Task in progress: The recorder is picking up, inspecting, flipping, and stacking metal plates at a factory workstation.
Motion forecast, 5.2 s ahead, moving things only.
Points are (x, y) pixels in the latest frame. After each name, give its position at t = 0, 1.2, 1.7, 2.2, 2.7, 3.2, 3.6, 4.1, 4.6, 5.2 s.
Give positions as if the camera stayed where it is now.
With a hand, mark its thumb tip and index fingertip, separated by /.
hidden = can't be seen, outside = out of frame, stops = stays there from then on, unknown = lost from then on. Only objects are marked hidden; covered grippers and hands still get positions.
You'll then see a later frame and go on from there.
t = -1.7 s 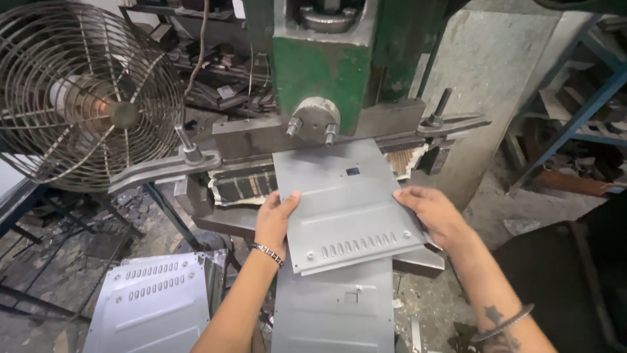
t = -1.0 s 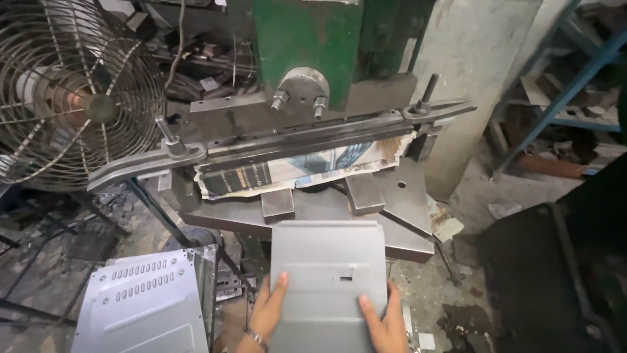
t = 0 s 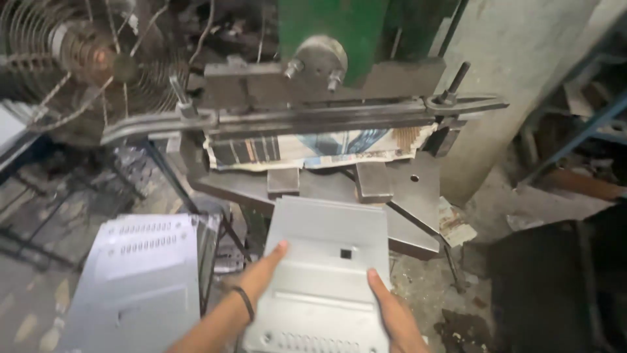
grey vented metal plate: (326, 275) (349, 286) (345, 289) (346, 290) (344, 298) stops
grey vented metal plate: (137, 292) (137, 292) (137, 292) (143, 347) (157, 313) (351, 219) (358, 213) (361, 213) outside (340, 242)
left hand: (283, 246)/(277, 260) (306, 256)/(315, 261) (297, 265)/(298, 275) (150, 334)/(112, 343) outside (298, 191)/(307, 194) (300, 190)/(310, 193) (299, 197)/(306, 196) (228, 230)/(247, 234) (283, 199)/(279, 192)
right hand: (372, 274)/(366, 288) (393, 273)/(388, 282) (390, 279)/(386, 282) (390, 284)/(399, 285) (392, 268)/(378, 265) (389, 174)/(382, 178) (390, 172)/(384, 176) (400, 169)/(395, 173) (387, 338)/(404, 291) (382, 193)/(371, 199)

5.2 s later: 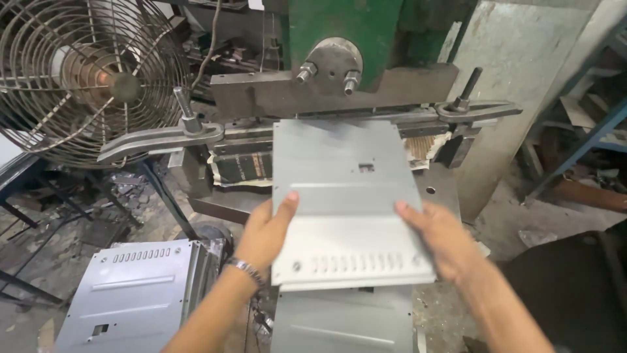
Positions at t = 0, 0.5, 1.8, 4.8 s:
grey vented metal plate: (348, 201) (362, 187) (341, 305) hidden
left hand: (297, 196)/(294, 192) (306, 181)/(314, 182) (290, 286)/(280, 276) unknown
right hand: (399, 205)/(387, 212) (406, 182)/(397, 190) (379, 302)/(408, 284) (374, 260)/(354, 253)

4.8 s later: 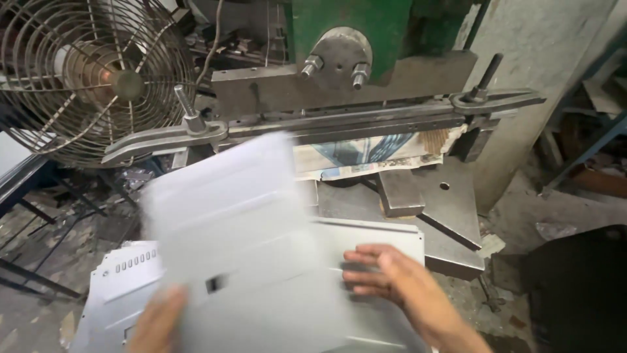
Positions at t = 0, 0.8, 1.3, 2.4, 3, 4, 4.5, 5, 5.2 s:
grey vented metal plate: hidden (376, 188) (374, 187) (349, 254) (374, 181) (361, 316) stops
grey vented metal plate: (120, 299) (120, 299) (120, 299) (120, 299) (120, 299) (120, 299) (132, 293) (138, 289) (301, 235)
right hand: (383, 256)/(362, 249) (426, 175)/(419, 182) (422, 175)/(418, 181) (409, 292)/(404, 279) (427, 179)/(415, 190) (427, 298)/(447, 269) (417, 287)/(421, 262) (372, 288)/(362, 279) (385, 234)/(369, 238)

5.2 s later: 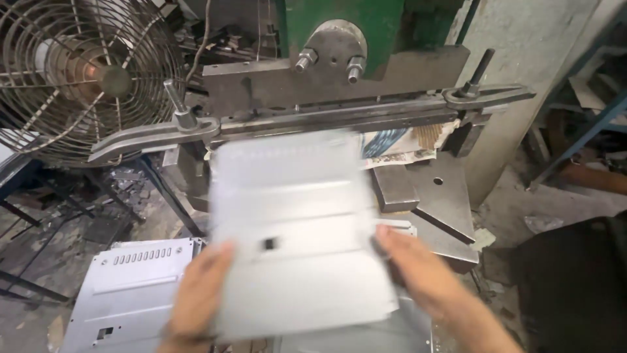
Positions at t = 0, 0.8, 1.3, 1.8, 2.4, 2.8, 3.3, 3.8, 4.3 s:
grey vented metal plate: (297, 233) (368, 186) (313, 250) (314, 294) (367, 183) (369, 183) (367, 179) (367, 190) (350, 304)
left hand: (220, 258)/(229, 251) (309, 186)/(319, 192) (239, 248)/(246, 230) (291, 210)/(269, 172) (301, 184)/(306, 198) (303, 181)/(309, 202) (302, 177)/(308, 200) (301, 201)/(299, 187) (298, 299)/(283, 281)
right hand: (381, 232)/(364, 236) (413, 173)/(406, 178) (393, 323)/(401, 330) (387, 295)/(381, 293) (426, 180)/(417, 186) (429, 176)/(419, 183) (425, 173)/(415, 181) (433, 201)/(426, 207) (393, 308)/(422, 290)

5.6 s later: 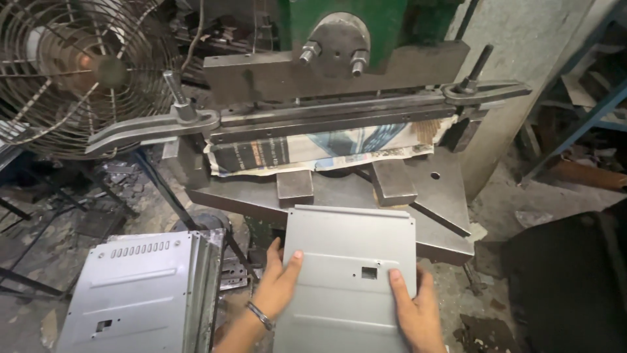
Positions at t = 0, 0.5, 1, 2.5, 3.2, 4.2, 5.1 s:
grey vented metal plate: (130, 297) (122, 308) hidden (375, 159) (300, 272) (357, 161) (348, 185)
left hand: (292, 250)/(274, 238) (77, 326)/outside unknown
right hand: (398, 273)/(413, 266) (464, 267)/(475, 259) (422, 257)/(431, 242) (414, 162)/(404, 172) (420, 285)/(408, 282) (410, 162)/(399, 175) (422, 192)/(417, 197)

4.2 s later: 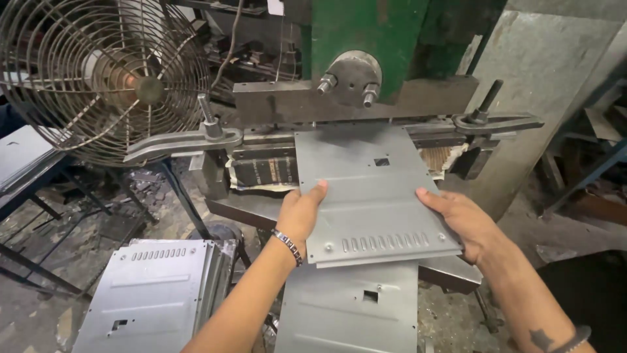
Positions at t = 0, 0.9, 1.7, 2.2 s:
grey vented metal plate: (370, 193) (367, 211) (347, 307) (348, 307)
left hand: (323, 183)/(326, 189) (313, 218)/(309, 204) (297, 273)/(290, 266) (310, 242)/(303, 245)
right hand: (422, 192)/(411, 203) (434, 221)/(428, 225) (402, 296)/(415, 286) (389, 265)/(422, 257)

